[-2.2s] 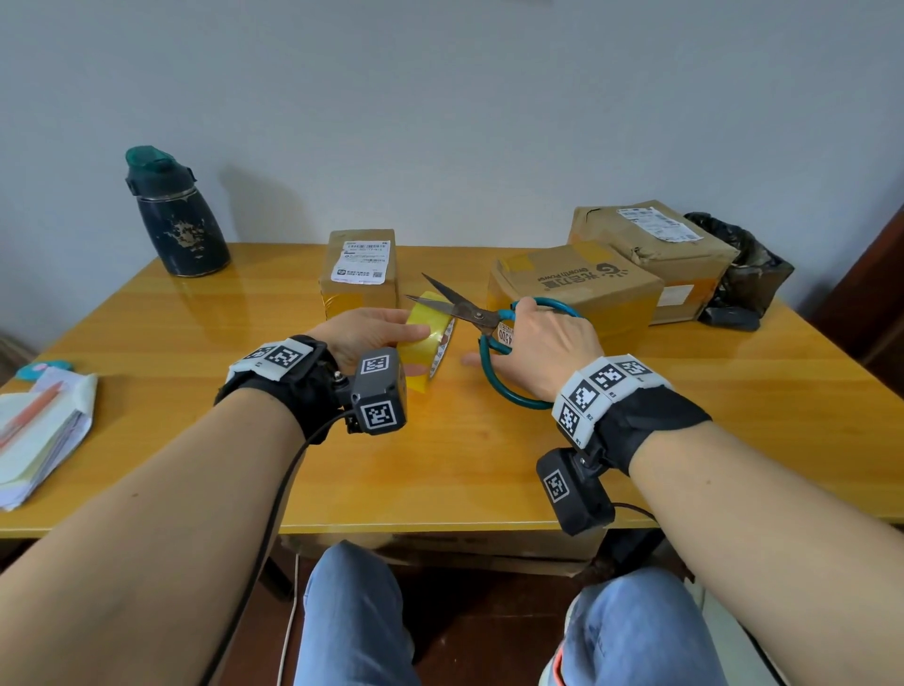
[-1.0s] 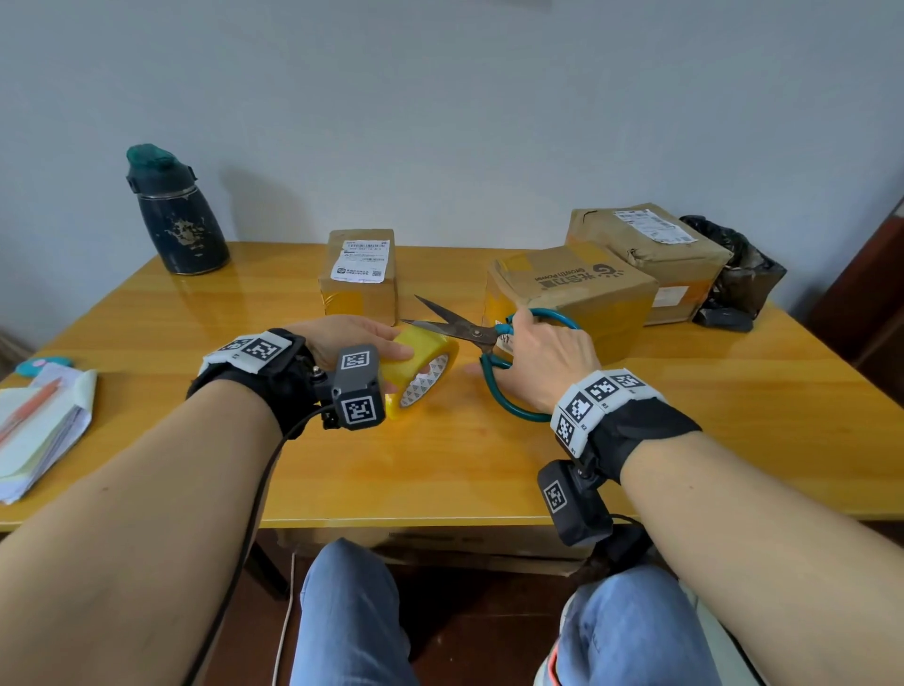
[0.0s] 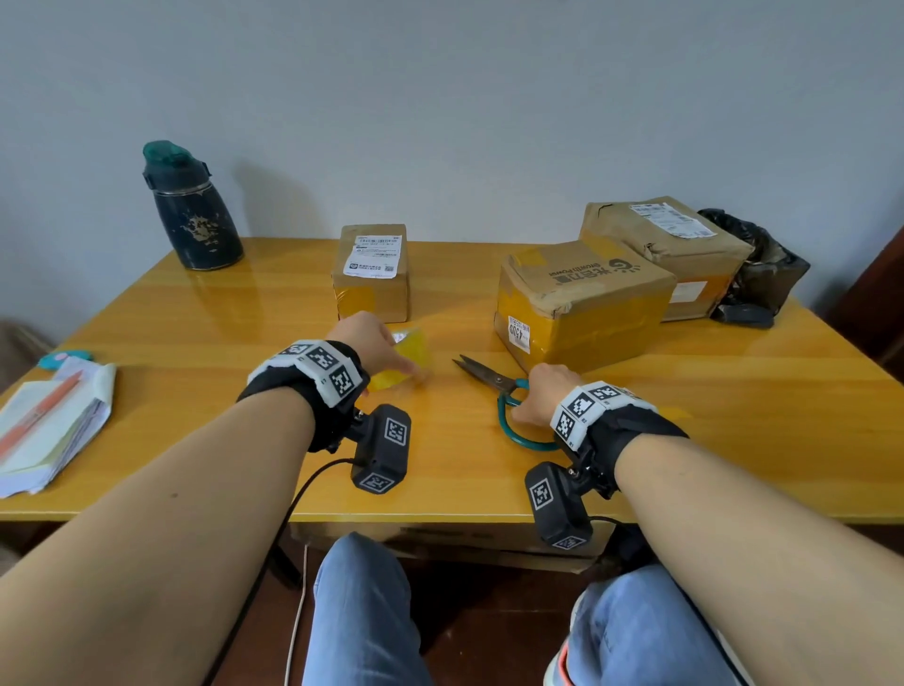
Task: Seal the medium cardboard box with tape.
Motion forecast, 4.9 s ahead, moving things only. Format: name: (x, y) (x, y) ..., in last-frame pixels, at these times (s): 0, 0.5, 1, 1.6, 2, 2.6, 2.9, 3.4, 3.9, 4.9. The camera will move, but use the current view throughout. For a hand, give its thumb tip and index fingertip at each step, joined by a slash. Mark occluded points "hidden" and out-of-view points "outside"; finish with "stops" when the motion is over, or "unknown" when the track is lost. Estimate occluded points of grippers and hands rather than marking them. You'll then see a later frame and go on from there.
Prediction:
teal-handled scissors: (508, 388) (502, 382) (540, 380) stops
cut strip of clear tape: hidden (432, 383) hidden hidden hidden hidden (517, 310) (533, 307) (547, 303) (548, 321)
left hand: (421, 370)/(394, 363) (435, 374)/(393, 369) (471, 336)/(481, 315) (511, 302)/(505, 285) (517, 303)/(522, 315) (511, 301)/(519, 322) (504, 252)/(522, 332) (543, 322)/(534, 320) (553, 288)/(546, 318) (547, 310)/(541, 321)
right hand: (516, 409)/(535, 405) (503, 410)/(535, 398) (533, 362)/(542, 371) (523, 304)/(546, 287) (501, 315)/(522, 290) (518, 302)/(528, 306) (525, 281)/(538, 287) (539, 284)/(548, 299) (543, 288)/(552, 302) (557, 306)/(564, 319)

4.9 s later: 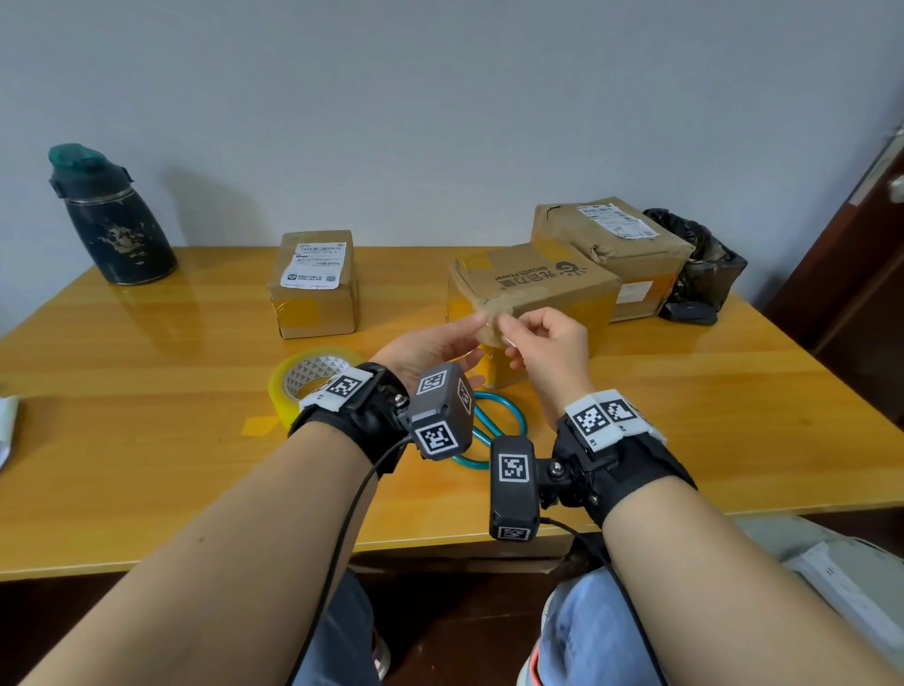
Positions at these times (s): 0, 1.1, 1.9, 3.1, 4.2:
cut strip of clear tape: (492, 331) (494, 341) (495, 347) (492, 317) (493, 308)
left hand: (490, 319)/(484, 331) (475, 348)/(477, 341) (469, 342)/(477, 334) (474, 299)/(469, 296) (481, 285)/(476, 283)
right hand: (501, 315)/(508, 328) (510, 325)/(521, 337) (508, 346)/(516, 358) (508, 335)/(513, 335) (505, 328)/(513, 326)

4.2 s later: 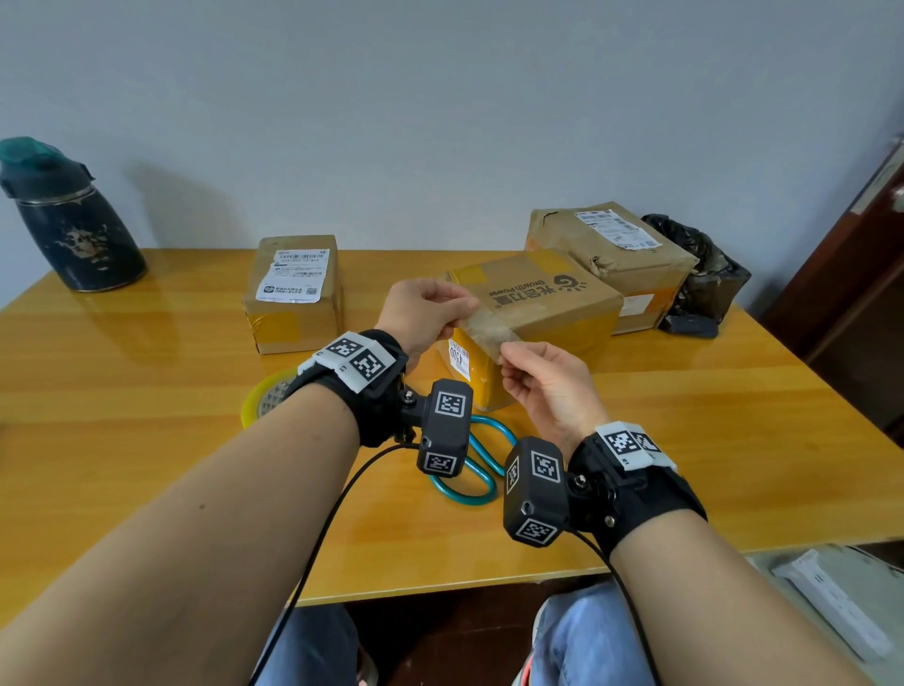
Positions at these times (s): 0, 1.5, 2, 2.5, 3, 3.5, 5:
left hand: (475, 304)/(470, 301) (492, 306)/(480, 296) (491, 308)/(478, 300) (494, 313)/(480, 301) (493, 307)/(480, 297) (495, 309)/(479, 290) (504, 332)/(490, 310)
right hand: (501, 352)/(510, 351) (511, 360)/(519, 359) (504, 359)/(507, 358) (501, 355)/(504, 354) (501, 354)/(506, 354) (497, 351)/(505, 354) (524, 316)/(497, 304)

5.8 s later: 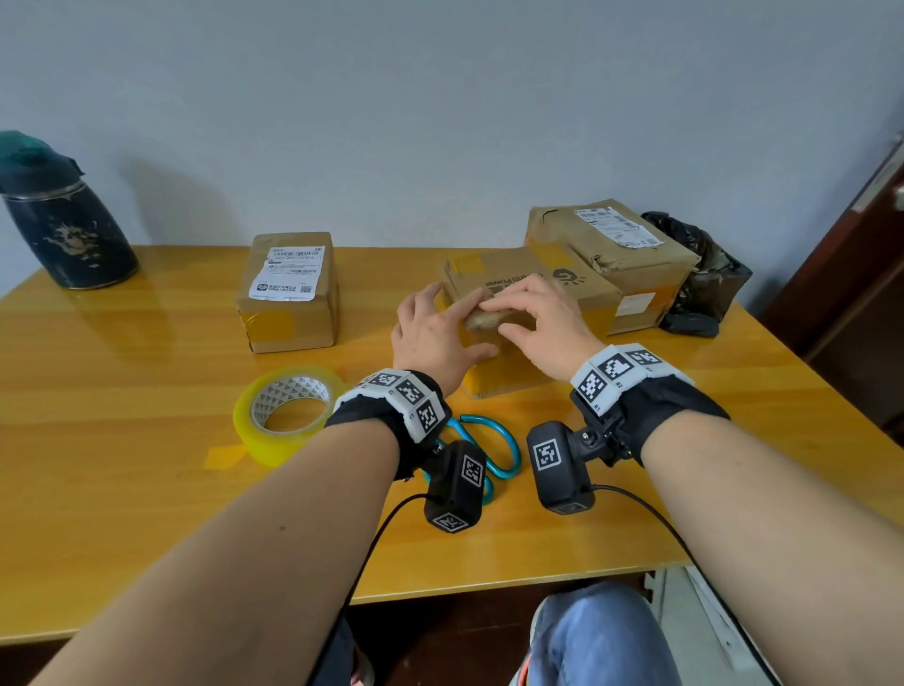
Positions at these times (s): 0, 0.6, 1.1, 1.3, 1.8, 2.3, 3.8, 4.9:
left hand: (497, 341)/(476, 284) (486, 342)/(471, 288) (481, 325)/(474, 296) (473, 336)/(474, 297) (476, 325)/(475, 297) (479, 337)/(474, 296) (451, 321)/(469, 294) (474, 312)/(476, 297)
right hand: (499, 323)/(480, 301) (495, 329)/(477, 297) (501, 329)/(476, 298) (499, 329)/(477, 299) (471, 330)/(479, 304) (485, 332)/(477, 303) (468, 323)/(489, 317) (473, 354)/(498, 307)

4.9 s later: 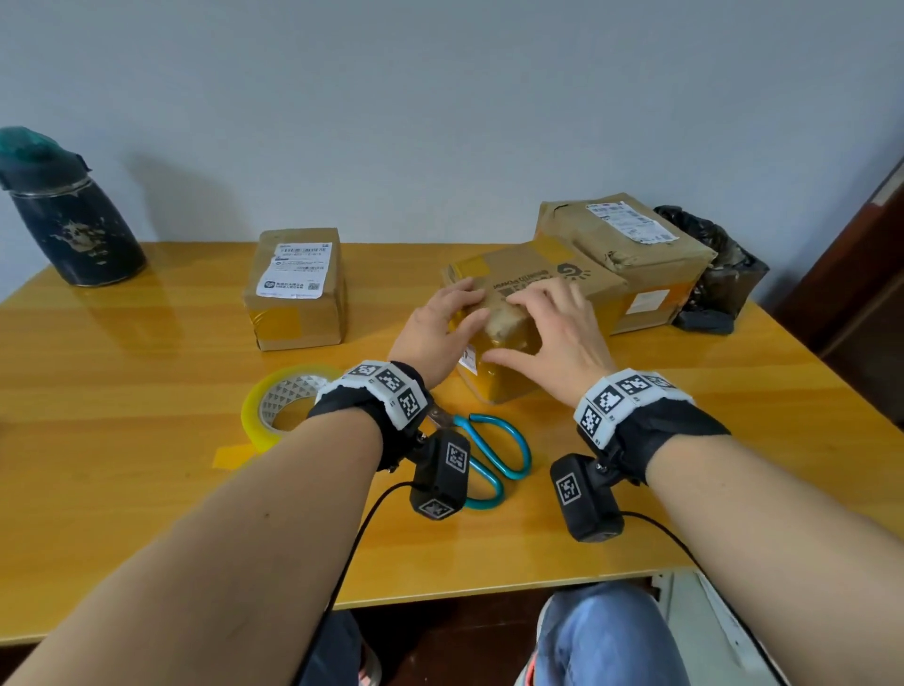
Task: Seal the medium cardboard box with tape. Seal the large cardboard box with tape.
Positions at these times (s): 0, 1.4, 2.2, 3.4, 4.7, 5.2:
medium cardboard box with printed logo: (531, 307) (514, 312) (497, 299) (500, 239) stops
large cardboard box with shipping label and orange tape: (629, 257) (629, 257) (629, 257) (629, 257) (605, 317) (591, 345)
left hand: (486, 310)/(487, 294) (421, 339)/(398, 291) (424, 287)/(421, 261) (446, 332)/(447, 339) (548, 303)/(549, 306) (514, 331)/(513, 330)
right hand: (485, 353)/(510, 305) (594, 288)/(630, 262) (543, 288)/(549, 332) (511, 351)/(525, 336) (563, 332)/(537, 317) (582, 299)/(553, 298)

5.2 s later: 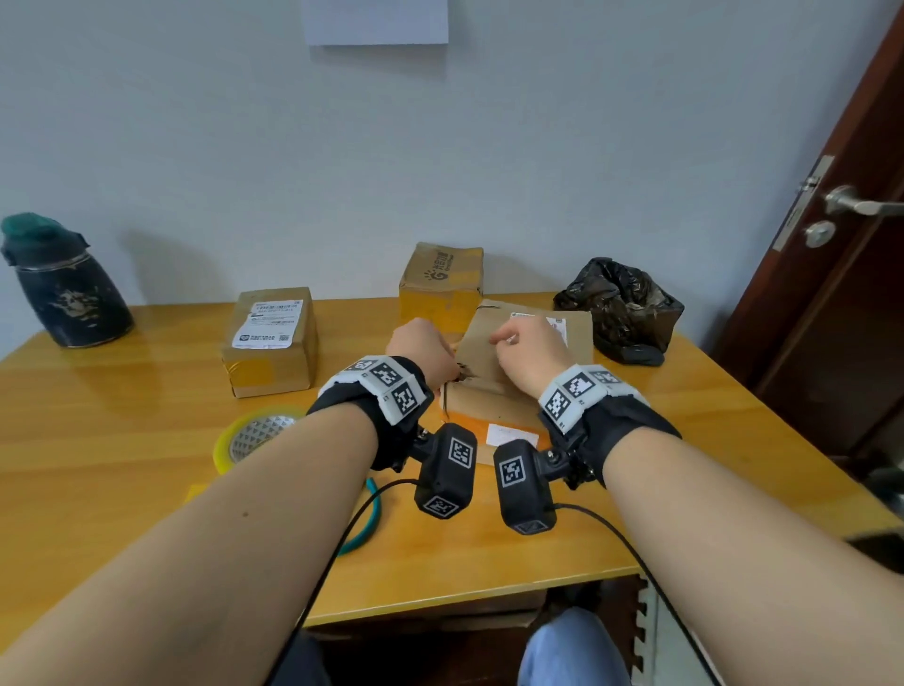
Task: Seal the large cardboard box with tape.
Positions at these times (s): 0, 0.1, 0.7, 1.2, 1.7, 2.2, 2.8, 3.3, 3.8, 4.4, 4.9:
left hand: (451, 367)/(452, 366) (444, 366)/(454, 365) (452, 360)/(455, 369) (454, 378)/(454, 382) (457, 375)/(451, 378) (452, 353)/(429, 368) (453, 361)/(442, 374) (463, 370)/(457, 380) (467, 365)/(462, 377) (469, 390)/(455, 371) (476, 364)/(481, 358)
right hand: (506, 338)/(485, 338) (506, 339)/(487, 337) (513, 336)/(499, 329) (501, 349)/(488, 346) (488, 354)/(473, 353) (491, 355)/(471, 350) (496, 362)/(477, 360) (508, 372)/(485, 363) (508, 380)/(491, 368) (511, 372)/(492, 360) (524, 381)/(509, 371)

